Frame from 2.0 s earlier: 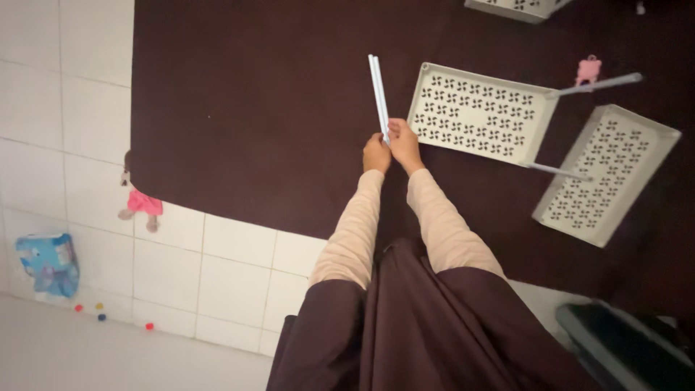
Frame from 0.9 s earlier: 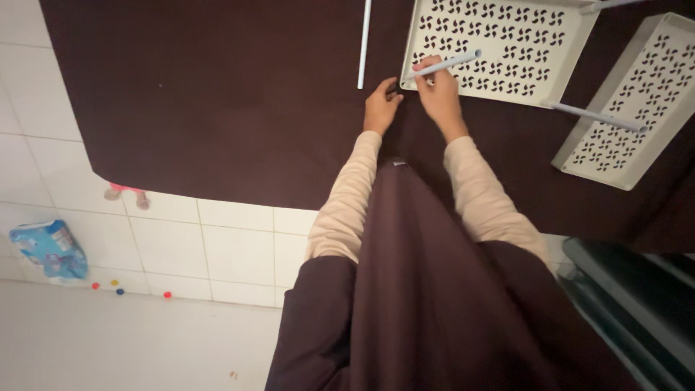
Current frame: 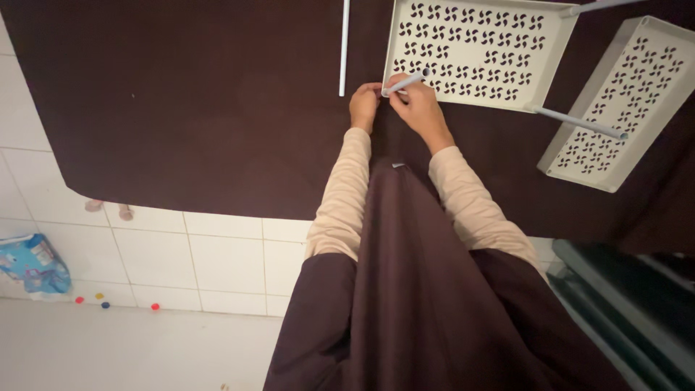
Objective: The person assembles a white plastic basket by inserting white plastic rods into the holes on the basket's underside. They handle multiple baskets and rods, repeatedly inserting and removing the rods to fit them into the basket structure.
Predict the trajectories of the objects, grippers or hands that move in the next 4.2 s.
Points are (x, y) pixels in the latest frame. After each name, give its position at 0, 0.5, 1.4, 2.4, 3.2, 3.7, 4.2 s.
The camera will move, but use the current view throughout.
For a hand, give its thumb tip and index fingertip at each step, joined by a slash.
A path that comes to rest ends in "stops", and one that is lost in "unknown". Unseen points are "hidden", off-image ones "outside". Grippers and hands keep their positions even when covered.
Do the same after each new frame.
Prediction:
white plastic rod: (406, 83) (393, 94) (400, 96) stops
white plastic rod: (344, 46) (344, 46) outside outside outside outside outside
white perforated basket: (619, 104) (619, 104) (619, 104) (619, 104) (619, 104) (619, 104) (604, 81)
left hand: (372, 85)/(383, 79) (377, 74)/(388, 74) (390, 23)/(395, 8) (391, 23)/outside (387, 20)/(383, 12) (357, 3)/outside (598, 138)/(617, 131)
right hand: (390, 93)/(391, 85) (384, 93)/(385, 84) (399, 22)/(403, 4) (401, 2)/outside outside (471, 67)/(479, 47) (616, 117)/(623, 111)

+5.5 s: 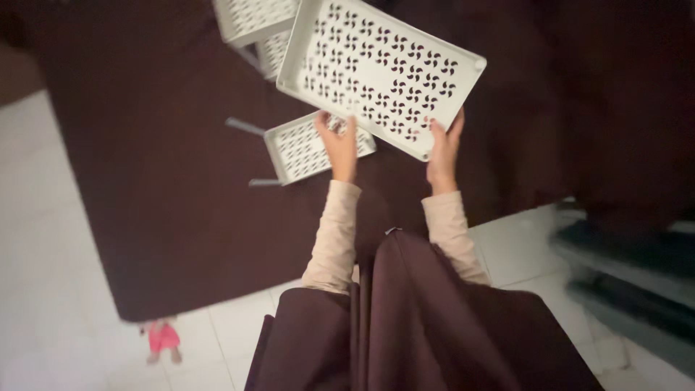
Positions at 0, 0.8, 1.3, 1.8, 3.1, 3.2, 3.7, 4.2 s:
white perforated basket with corner rods: (313, 148) (313, 148) (313, 148) (313, 148) (313, 148) (313, 148) (330, 197) (325, 199)
white perforated basket: (380, 76) (325, 126) (336, 137) (337, 144) (335, 151) (334, 150) (317, 154) (320, 157)
left hand: (350, 117)/(323, 109) (284, 194)/(282, 184) (263, 202)/(276, 186) (282, 200)/(298, 190) (360, 176)/(350, 155) (396, 170)/(390, 145) (385, 163)/(388, 155) (387, 171)/(391, 164)
right hand: (434, 125)/(455, 104) (372, 152)/(368, 138) (330, 175)/(334, 162) (328, 179)/(350, 165) (377, 184)/(387, 161) (395, 172)/(391, 161) stops

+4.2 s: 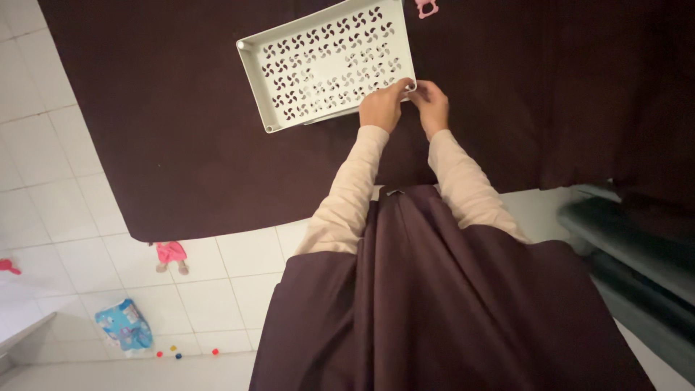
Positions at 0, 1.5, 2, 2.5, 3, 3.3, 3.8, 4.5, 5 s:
white perforated basket with corner rods: (331, 116) (385, 107) (384, 111) (387, 109) hidden hidden hidden (372, 90) (352, 104)
white perforated basket: (326, 65) (302, 88) (300, 87) (300, 86) (313, 87) (321, 83) (321, 100) (317, 44) (308, 56)
left hand: (402, 92)/(409, 85) (374, 71)/(368, 62) (373, 74)/(368, 75) (376, 80)/(371, 80) (398, 98)/(393, 95) (408, 101)/(398, 85) (406, 125)/(406, 101) (365, 90)/(365, 77) (323, 111)/(323, 102)
right hand: (410, 93)/(411, 83) (389, 72)/(387, 58) (387, 76)/(388, 71) (387, 78)/(390, 73) (401, 95)/(403, 89) (423, 85)/(409, 85) (404, 94)/(398, 93) (401, 74)/(374, 84) (365, 110)/(358, 98)

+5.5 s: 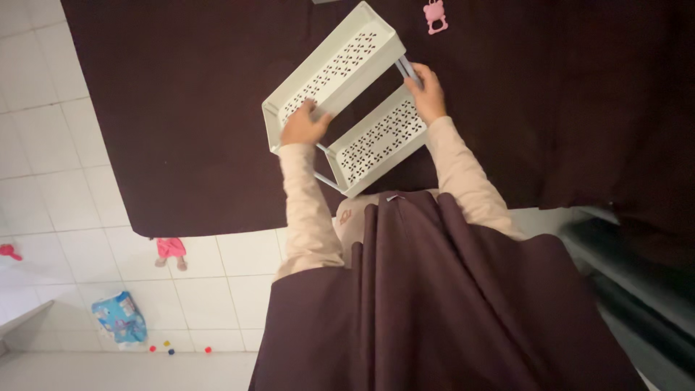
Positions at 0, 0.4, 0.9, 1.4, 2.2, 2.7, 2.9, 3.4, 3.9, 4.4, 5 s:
white plastic rod: (409, 67) (403, 50) (395, 47) (401, 41) hidden hidden hidden hidden hidden hidden hidden
white perforated basket with corner rods: (378, 139) (391, 143) (383, 142) (390, 121) hidden hidden hidden hidden hidden hidden hidden
white perforated basket: (332, 76) (325, 75) (323, 79) (327, 75) (362, 79) (367, 89) (365, 84) (372, 71) (374, 73) (376, 73) (381, 83)
left hand: (329, 113)/(315, 102) (386, 42)/(374, 39) (379, 51)/(367, 49) (403, 76)/(388, 77) (425, 97)/(416, 59) (431, 104)/(421, 64) (430, 103)/(418, 67) (306, 112)/(302, 114) (307, 119)/(318, 122) (311, 120)/(318, 120) (304, 86)/(301, 82)
right hand: (407, 78)/(410, 65) (401, 78)/(401, 71) (396, 80)/(396, 73) (408, 88)/(409, 85) (445, 61)/(445, 66) (449, 67)/(448, 71) (447, 64)/(448, 65) (342, 108)/(349, 86) (322, 123)/(328, 95) (321, 125)/(327, 96) (372, 121)/(415, 103)

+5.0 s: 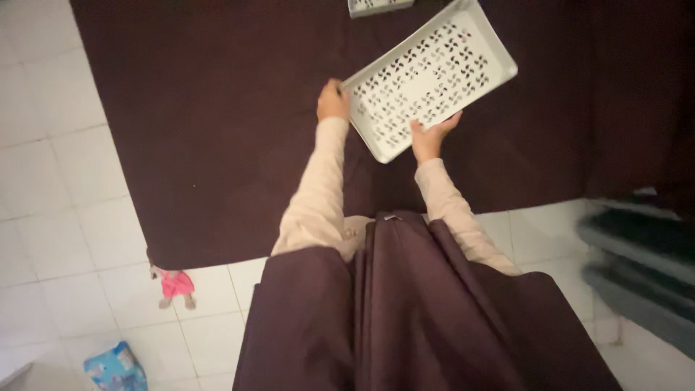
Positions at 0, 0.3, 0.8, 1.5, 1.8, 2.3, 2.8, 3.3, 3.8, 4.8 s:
white perforated basket with corner rods: hidden hidden hidden hidden (373, 104) (394, 119) hidden hidden hidden hidden
white perforated basket: (426, 83) (421, 62) (428, 79) (429, 63) (411, 60) (412, 61) (414, 101) (416, 112) (411, 111) (319, 64)
left hand: (345, 87)/(340, 83) (370, 125)/(362, 124) (379, 108)/(377, 111) (382, 99)/(383, 105) (423, 98)/(417, 102) (315, 83)/(312, 85) (334, 87)/(330, 96) (332, 98)/(333, 100) (328, 100)/(327, 101) (304, 87)/(275, 73)
right hand: (415, 121)/(460, 102) (434, 76)/(468, 56) (388, 123)/(406, 100) (405, 118)/(407, 109) (433, 104)/(438, 93) (461, 103)/(453, 99) (367, 135)/(357, 93) (364, 146)/(351, 105) (407, 116)/(420, 93) (377, 101)/(372, 102)

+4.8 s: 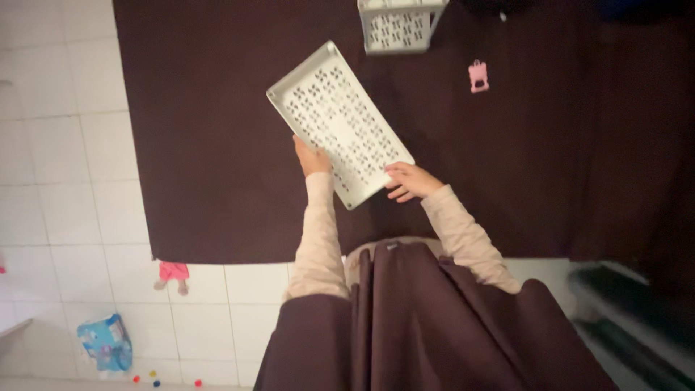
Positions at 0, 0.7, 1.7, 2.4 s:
white perforated basket: (340, 125) (339, 140) (339, 140) (349, 135)
assembled white two-tier basket rack: (400, 22) outside (430, 118) (435, 132)
left hand: (322, 152)/(296, 135) (379, 50)/(384, 39) (406, 175)/(390, 151) (411, 179)/(390, 159)
right hand: (392, 174)/(387, 172) (399, 47)/(389, 36) (453, 189)/(453, 187) (430, 181)/(427, 164)

